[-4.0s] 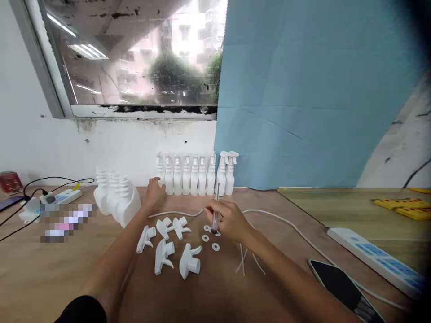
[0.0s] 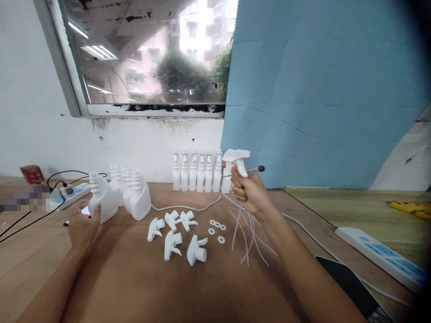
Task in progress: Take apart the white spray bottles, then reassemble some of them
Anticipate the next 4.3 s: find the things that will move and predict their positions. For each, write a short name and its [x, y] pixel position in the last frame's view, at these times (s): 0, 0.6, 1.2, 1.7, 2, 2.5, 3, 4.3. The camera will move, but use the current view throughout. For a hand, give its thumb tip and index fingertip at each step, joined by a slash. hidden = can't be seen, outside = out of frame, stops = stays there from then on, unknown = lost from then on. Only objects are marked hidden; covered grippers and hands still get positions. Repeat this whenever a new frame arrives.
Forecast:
small screwdriver: [255, 170] [242, 196] [222, 249] [227, 249] [237, 256] [222, 270] [230, 261] [237, 234]
white trigger spray head: [236, 159] [232, 192] [203, 239] [193, 242] [192, 242] [192, 242] [190, 256] [166, 230]
left hand: [100, 204]/[89, 203] [189, 258]/[194, 264] [204, 257]/[205, 239] [191, 234]/[196, 240] [189, 230]/[195, 240] [190, 231]/[194, 237] [196, 238]/[193, 246] [167, 228]/[166, 216]
right hand: [233, 165]/[227, 169] [233, 196]/[233, 195] [209, 244]/[207, 234] [216, 242]/[208, 232] [222, 243]/[218, 250] [208, 258]/[208, 263] [207, 249]/[215, 260] [220, 224]/[212, 224]

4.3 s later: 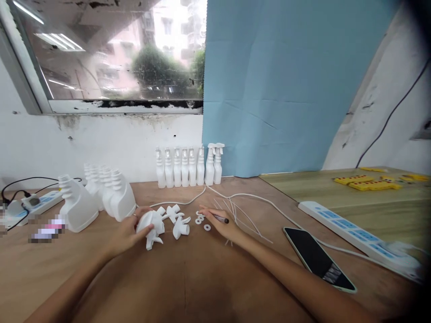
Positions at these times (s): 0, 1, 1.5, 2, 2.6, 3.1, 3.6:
small screwdriver: [220, 218] [225, 214] [227, 213] [208, 179] [205, 184] [208, 179] [207, 179]
white plastic bottle: [160, 172] [160, 172] [159, 173] [191, 231] [178, 225] stops
white trigger spray head: [152, 224] [131, 252] stops
white trigger spray head: [158, 153] [158, 153] [153, 150] [193, 172] [187, 170] stops
left hand: [152, 223]/[151, 212] [164, 175]/[161, 164] [161, 156]/[156, 146] [192, 184]/[195, 160] [191, 205]/[184, 203] [189, 203]/[185, 199] [189, 203]/[181, 201]
right hand: [204, 212]/[197, 213] [210, 206]/[206, 215] [211, 205]/[208, 214] [194, 176]/[195, 180] [188, 177]/[189, 181] [190, 175]/[192, 167] [189, 177]/[193, 164]

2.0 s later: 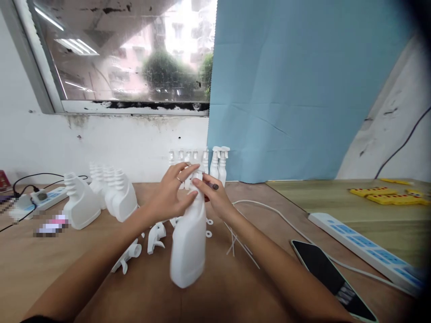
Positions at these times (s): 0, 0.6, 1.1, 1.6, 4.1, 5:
small screwdriver: [211, 185] [207, 189] [210, 184] [209, 184] [223, 175] [206, 200]
white plastic bottle: [189, 240] [175, 232] [176, 229] [175, 230] hidden [67, 215]
white trigger spray head: [194, 177] [188, 174] [188, 170] [189, 171] [216, 172] [180, 204]
left hand: [193, 189]/[198, 164] [192, 210]/[185, 208] [190, 209]/[185, 204] [190, 209]/[182, 205] unknown
right hand: [195, 181]/[197, 185] [190, 181]/[191, 186] [191, 180]/[195, 171] [191, 181]/[195, 168] [213, 176]/[215, 175] [185, 204]/[182, 194]

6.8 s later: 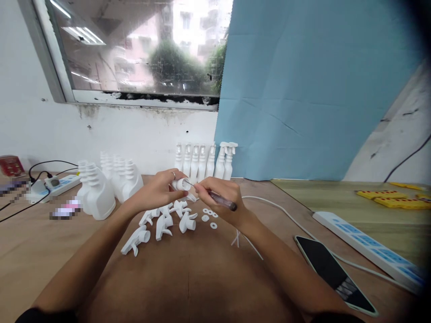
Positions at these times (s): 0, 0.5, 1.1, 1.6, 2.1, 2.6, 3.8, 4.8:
small screwdriver: [221, 200] [217, 190] [220, 200] [213, 193] [213, 196] [214, 200] [214, 202] [227, 207]
white trigger spray head: [185, 187] [181, 192] [175, 199] [148, 201] [145, 210] [150, 221] [153, 219] hidden
right hand: [198, 186]/[201, 198] [194, 188]/[201, 202] [197, 203]/[183, 199] [197, 201]/[198, 206] unknown

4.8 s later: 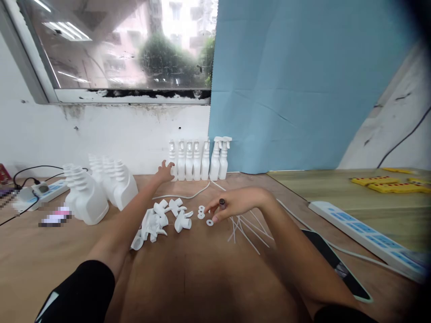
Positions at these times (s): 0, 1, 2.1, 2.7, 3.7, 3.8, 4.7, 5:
small screwdriver: [220, 204] [218, 194] [236, 157] [223, 162] [225, 163] [228, 162] [225, 165] [228, 160]
white plastic bottle: [172, 164] [160, 158] [193, 187] [188, 196] [190, 193] [189, 194] [187, 198] [186, 198]
white trigger spray head: [172, 145] [151, 121] [223, 142] [215, 149] [210, 148] [211, 147] [209, 153] [208, 156]
left hand: [175, 175]/[174, 167] [161, 170]/[160, 163] [185, 203]/[192, 173] [192, 205]/[192, 182] [186, 204]/[190, 184] [186, 203]/[189, 185] [184, 206]/[189, 187] [183, 205]/[189, 184]
right hand: [212, 223]/[204, 216] [210, 199]/[202, 203] [214, 153]/[223, 159] [204, 160]/[210, 160] [207, 161]/[207, 159] [208, 161]/[207, 158] [204, 165]/[205, 161] [205, 167]/[206, 165]

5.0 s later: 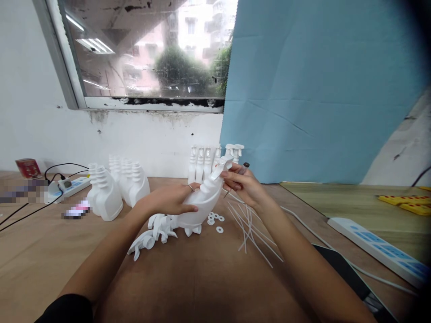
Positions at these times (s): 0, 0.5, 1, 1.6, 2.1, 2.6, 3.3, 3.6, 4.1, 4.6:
small screwdriver: [244, 168] [245, 168] [244, 168] [273, 164] [253, 164] [267, 173] [257, 189] [254, 194] [250, 200] [247, 205]
white plastic bottle: [199, 203] [198, 202] [194, 205] [132, 196] [121, 200] [110, 204] stops
white trigger spray head: [224, 163] [223, 162] [231, 165] [286, 134] [255, 142] [267, 139] [253, 184] [248, 189] [241, 196] [236, 200]
thin white dip tube: hidden hidden hidden [244, 196] [246, 203] [263, 208] [270, 242] [273, 247] [277, 255] [285, 260]
left hand: [196, 209]/[202, 189] [194, 206]/[203, 190] [187, 207]/[197, 194] [123, 193]/[132, 180] unknown
right hand: [221, 174]/[221, 171] [224, 172]/[219, 164] [222, 176]/[217, 167] [279, 137]/[261, 141] [252, 148]/[239, 153] [260, 149]/[248, 155] [249, 190]/[251, 195] unknown

